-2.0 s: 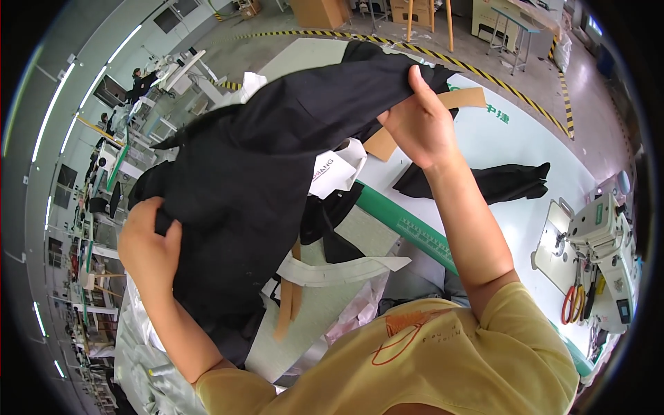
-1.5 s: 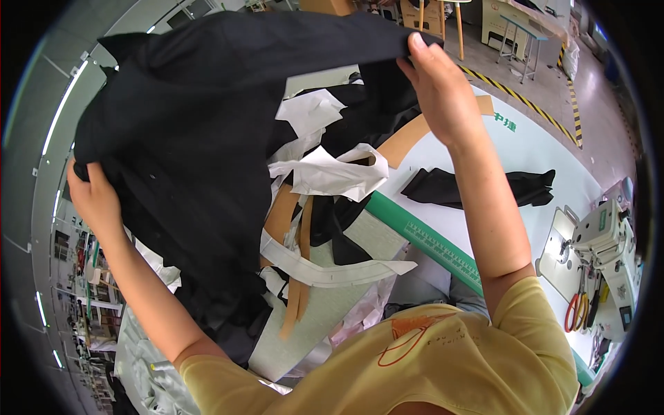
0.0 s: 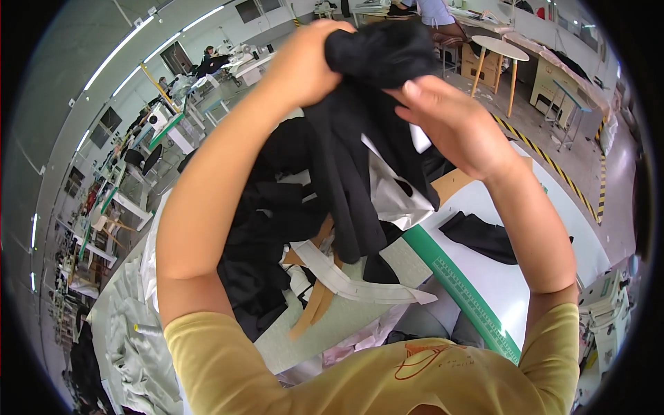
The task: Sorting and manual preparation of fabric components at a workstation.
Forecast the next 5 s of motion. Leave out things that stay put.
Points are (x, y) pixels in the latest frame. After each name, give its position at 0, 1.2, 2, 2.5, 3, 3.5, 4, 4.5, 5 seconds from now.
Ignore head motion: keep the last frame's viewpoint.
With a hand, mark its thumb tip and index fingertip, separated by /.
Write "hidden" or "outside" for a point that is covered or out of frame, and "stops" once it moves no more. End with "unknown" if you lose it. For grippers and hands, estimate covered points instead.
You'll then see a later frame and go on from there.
large black garment: (358, 119) (246, 166) stops
crumpled white pattern sheet: (396, 195) (396, 195) (354, 129) (360, 174) stops
stack of curved black fabric panels: (482, 237) (482, 237) (482, 237) (505, 244) (503, 242) (506, 244) (534, 222) (507, 223) (531, 243)
curved brown cardboard template: (456, 182) (456, 182) (456, 182) (456, 182) (456, 182) (456, 182) (456, 182) (456, 182) (495, 167)
left hand: (335, 62)/(349, 34) (296, 179)/(287, 166) (320, 139)/(333, 109) (362, 210)/(372, 180) unknown
right hand: (416, 88)/(386, 85) (463, 358)/outside (510, 292)/(517, 278) (506, 267)/(511, 245) (506, 264)/(512, 246) (507, 257)/(509, 248) (550, 212)/(535, 216) (527, 224)/(505, 227) (552, 235)/(537, 220)

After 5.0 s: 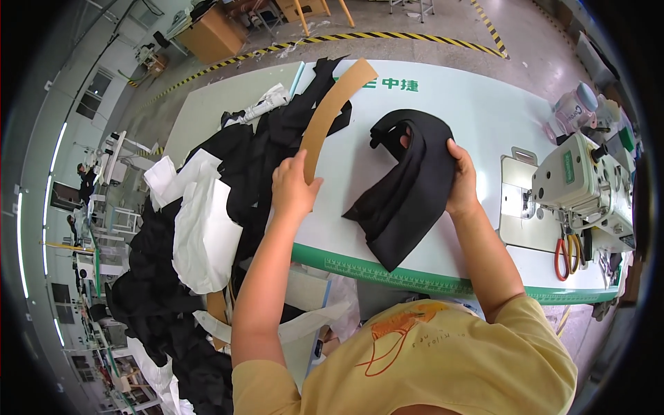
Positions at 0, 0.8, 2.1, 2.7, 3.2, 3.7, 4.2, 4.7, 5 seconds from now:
stack of curved black fabric panels: (420, 176) (431, 168) (411, 167) (412, 168) (410, 169) (408, 163) (403, 159) stops
curved brown cardboard template: (327, 112) (352, 123) (343, 223) stops
bunch of black fabric strips: (296, 119) (296, 119) (305, 113) (322, 122) (274, 124) (233, 108) (260, 110) stops
left hand: (316, 179)/(303, 153) (362, 212)/(358, 173) (307, 113)/(297, 104) (328, 140)/(302, 120) (264, 102)/(269, 92) (188, 44)/(202, 34) (237, 44)/(245, 37) (241, 53)/(247, 43) (238, 55)/(243, 39)
right hand: (450, 140)/(416, 135) (460, 143)/(412, 120) (428, 151)/(388, 145) (430, 146)/(391, 141) (426, 145)/(391, 140) (425, 144)/(396, 129) (414, 153)/(403, 127) stops

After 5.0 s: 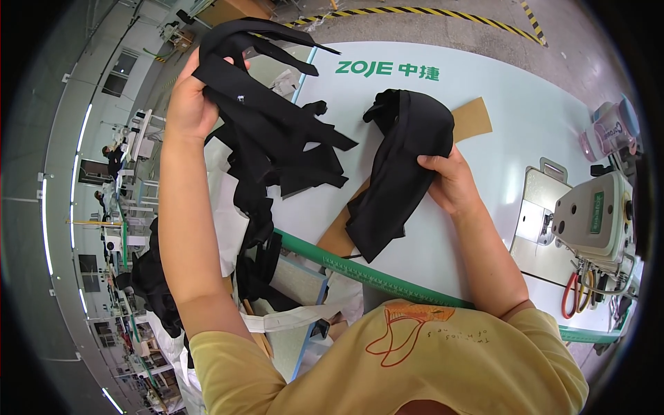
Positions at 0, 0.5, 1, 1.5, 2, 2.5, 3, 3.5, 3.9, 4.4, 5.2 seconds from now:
stack of curved black fabric panels: (407, 163) (404, 163) (406, 164) (405, 163) (404, 162) (404, 162) (427, 163) stops
bunch of black fabric strips: (265, 109) (300, 129) (295, 123) (261, 90) (295, 82) (352, 106) (312, 131) stops
black fabric scrap: hidden hidden hidden hidden hidden hidden (313, 168) (305, 171) (308, 167) (203, 211) (203, 248)
left hand: (220, 60)/(227, 40) (276, 134)/(265, 109) (273, 121)/(248, 96) (223, 70)/(214, 45) (266, 75)/(259, 47) (339, 147)/(329, 105) (307, 191)/(308, 181) (292, 183)/(291, 176) (299, 190)/(300, 178) (161, 215)/(157, 197) (176, 244)/(162, 217)

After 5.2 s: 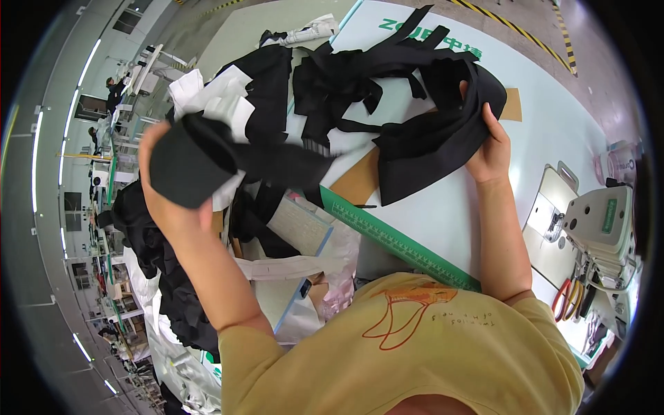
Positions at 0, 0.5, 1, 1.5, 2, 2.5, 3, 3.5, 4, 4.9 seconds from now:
bunch of black fabric strips: (342, 78) (342, 78) (342, 78) (342, 78) (342, 78) (342, 84) (352, 74) (355, 68) (343, 74) (371, 72)
black fabric scrap: (213, 161) (327, 130) (282, 82) (179, 253) (362, 258) (350, 242) stops
left hand: (182, 151)/(172, 120) (218, 7)/(227, 1) (219, 55)/(219, 38) (104, 281)/(108, 265) (320, 232)/(336, 215) (298, 109)/(303, 87) (373, 116)/(361, 79) (327, 66)/(324, 61) (330, 71)/(306, 63) (360, 68)/(336, 57)

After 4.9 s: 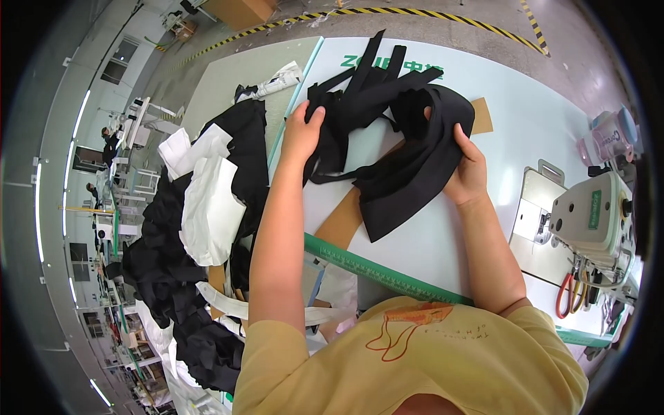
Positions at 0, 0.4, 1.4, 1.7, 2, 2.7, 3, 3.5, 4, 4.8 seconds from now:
stack of curved black fabric panels: (427, 156) (418, 154) (372, 146) (294, 116) (343, 137) (319, 204) (408, 189) (434, 177) (406, 237) (406, 237)
bunch of black fabric strips: (337, 114) (344, 110) (252, 118) (249, 139) (284, 119) (264, 194) (264, 194) (264, 194) (286, 177) (333, 139)
long black fabric bands: hidden hidden hidden hidden hidden hidden hidden hidden (310, 87) (376, 1)
left hand: (328, 112)/(305, 102) (360, 132)/(316, 97) (249, 122)/(260, 101) (249, 136)/(258, 101) (294, 120)/(285, 97) (386, 176)/(375, 135) (418, 237)/(427, 183) (287, 173)/(273, 116) (306, 94)/(309, 67) (352, 139)/(318, 122)

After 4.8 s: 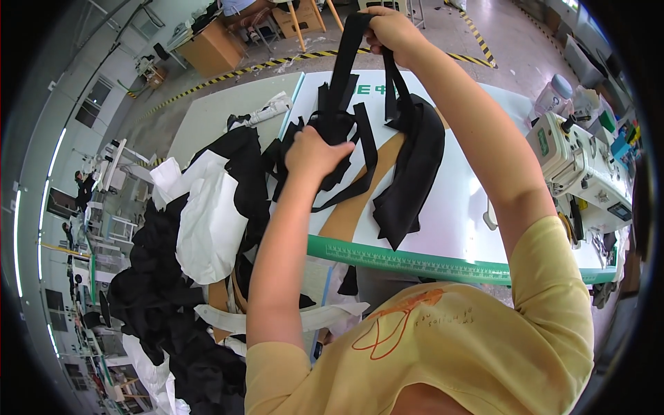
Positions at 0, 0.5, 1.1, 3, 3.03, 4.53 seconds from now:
bunch of black fabric strips: (327, 145) (322, 147) (305, 165) stops
long black fabric bands: (355, 36) (356, 90) (285, 91) (287, 27) (286, 27) (238, 50)
left hand: (339, 149)/(308, 140) (313, 163)/(297, 155) (283, 106)/(278, 101) (269, 82)/(290, 80) (270, 83)/(290, 80) (123, 14)/outside
right hand: (359, 25)/(348, 24) (360, 98)/(358, 83) (296, 112)/(290, 94) outside outside (238, 99)/(235, 97)

